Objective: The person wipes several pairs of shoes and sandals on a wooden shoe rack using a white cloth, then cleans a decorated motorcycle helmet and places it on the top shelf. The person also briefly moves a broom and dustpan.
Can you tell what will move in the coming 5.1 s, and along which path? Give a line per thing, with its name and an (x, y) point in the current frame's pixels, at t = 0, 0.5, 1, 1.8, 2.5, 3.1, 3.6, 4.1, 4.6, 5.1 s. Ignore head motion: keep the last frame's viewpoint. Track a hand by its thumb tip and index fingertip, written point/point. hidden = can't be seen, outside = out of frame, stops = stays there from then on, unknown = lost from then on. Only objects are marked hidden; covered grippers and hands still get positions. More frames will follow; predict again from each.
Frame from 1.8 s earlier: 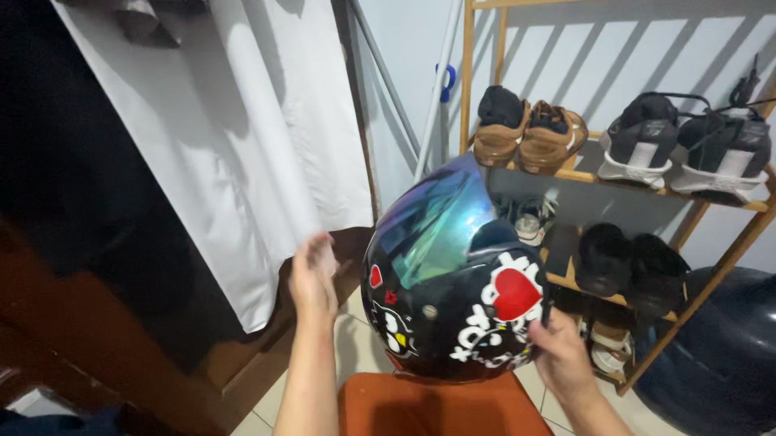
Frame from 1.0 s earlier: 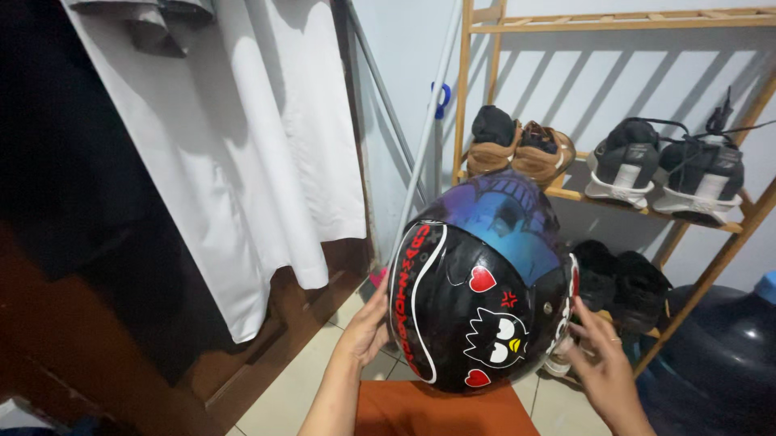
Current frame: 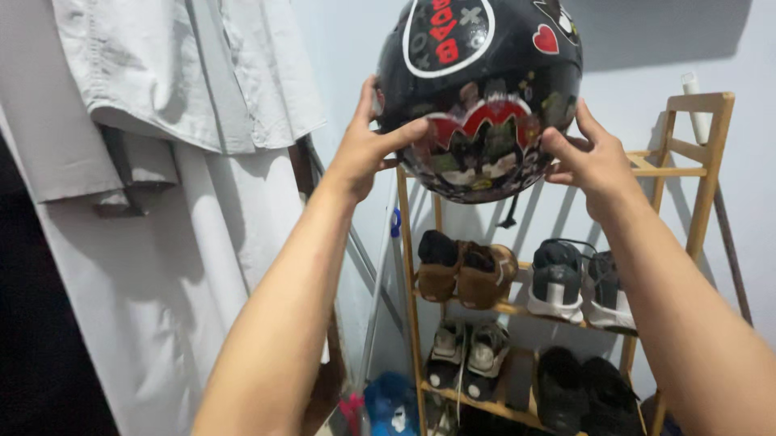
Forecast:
black decorated motorcycle helmet: (479, 87) (473, 85) (470, 97) (471, 98) (462, 157) (462, 157) hidden hidden hidden hidden
broom with pink head and gray handle: (375, 303) (375, 303) (375, 303) (375, 303) (375, 303) (375, 303) (375, 303) (375, 303) (381, 287) (357, 286)
left hand: (422, 133)/(371, 79) (448, 91)/(395, 44) (441, 104)/(385, 85) (444, 165)/(428, 176) (413, 257)/(381, 247) (424, 285)/(421, 287) (476, 339)/(477, 328) (377, 383)/(374, 381) (345, 368)/(347, 370) (347, 340)/(346, 343)
right hand: (547, 133)/(578, 101) (523, 107)/(532, 113) (508, 137)/(541, 117) (521, 139)/(554, 124) (698, 246)/(737, 233) (663, 292)/(689, 274) (476, 376)/(485, 356) (408, 362)/(405, 364) (362, 312)/(390, 301) (352, 304)/(353, 294)

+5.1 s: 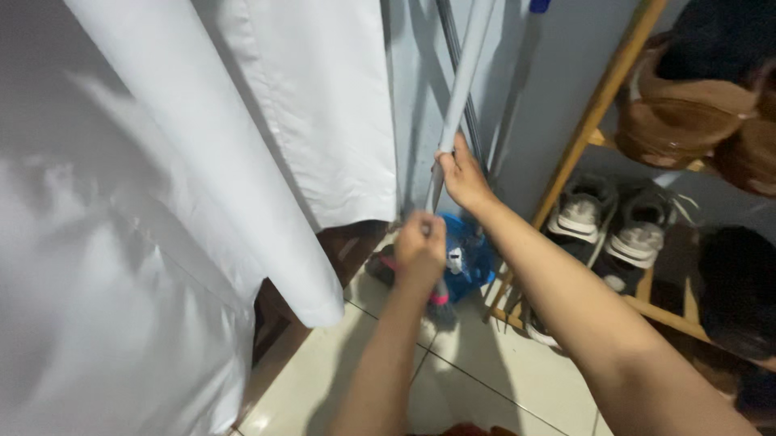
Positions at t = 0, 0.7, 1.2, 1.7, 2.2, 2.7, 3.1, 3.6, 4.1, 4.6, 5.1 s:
broom with pink head and gray handle: (453, 127) outside outside (715, 350) outside outside (583, 304) (457, 206) (447, 180) (468, 136) (494, 113)
left hand: (441, 220)/(436, 222) outside outside outside/(760, 215) unknown
right hand: (442, 156)/(443, 140) (654, 362)/(643, 356) outside (552, 349)/(548, 339) (732, 421)/outside outside (500, 329)/(507, 332) (412, 240)/(415, 244) (432, 137)/(435, 140) (441, 161)/(460, 154) (460, 186)/(489, 161)

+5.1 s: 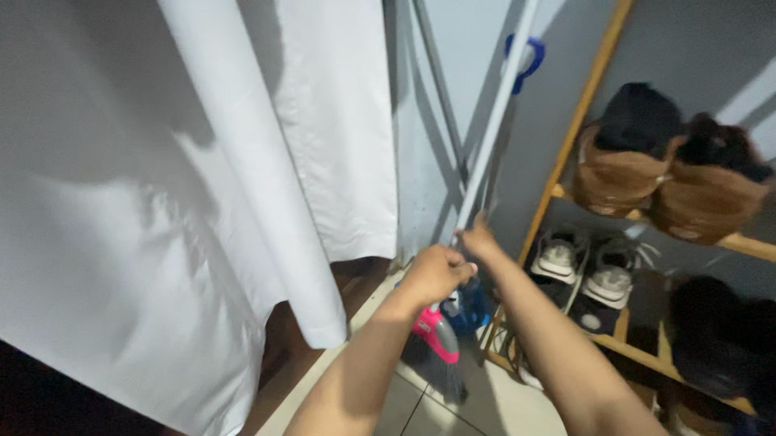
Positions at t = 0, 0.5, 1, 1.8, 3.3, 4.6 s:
broom with pink head and gray handle: (483, 163) (546, 141) stops
left hand: (473, 263)/(463, 275) (678, 345)/(653, 296) (701, 312)/(692, 306) (617, 166)/(544, 146) (581, 308)/(549, 287) outside
right hand: (454, 226)/(480, 205) (763, 307)/(691, 279) outside outside outside unknown

